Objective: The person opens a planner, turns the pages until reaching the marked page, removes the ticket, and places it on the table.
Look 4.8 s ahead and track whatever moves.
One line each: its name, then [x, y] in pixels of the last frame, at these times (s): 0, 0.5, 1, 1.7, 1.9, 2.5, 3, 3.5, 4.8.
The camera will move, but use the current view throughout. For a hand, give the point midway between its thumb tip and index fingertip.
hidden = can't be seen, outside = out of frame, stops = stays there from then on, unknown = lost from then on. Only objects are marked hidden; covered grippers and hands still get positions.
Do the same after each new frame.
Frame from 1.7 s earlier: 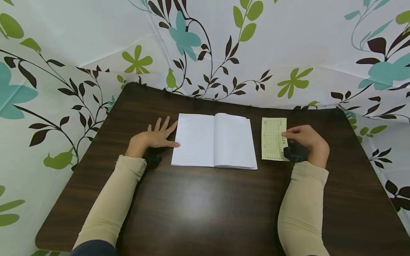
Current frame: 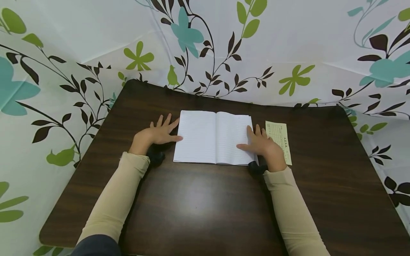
lined planner notebook with light blue cover: [216, 137] [216, 137] [216, 137] [216, 139] [216, 139] [216, 138] [219, 138] [237, 139] [234, 143]
left hand: [178, 127] [175, 126] [176, 140] [176, 137] [179, 139] [177, 134] [184, 129] [218, 121] [253, 148]
right hand: [243, 135] [245, 135] [244, 135] [243, 137] [243, 138] [243, 138] [244, 137] [244, 136] [252, 133]

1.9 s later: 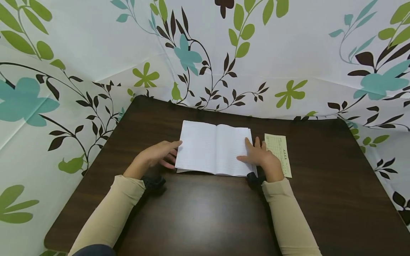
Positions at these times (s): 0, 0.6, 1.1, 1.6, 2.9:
lined planner notebook with light blue cover: [216, 149] [215, 148] [217, 148] [235, 149] [234, 153]
left hand: [179, 148] [178, 144] [183, 139] [215, 131] [251, 158]
right hand: [241, 148] [242, 148] [242, 148] [242, 147] [250, 143]

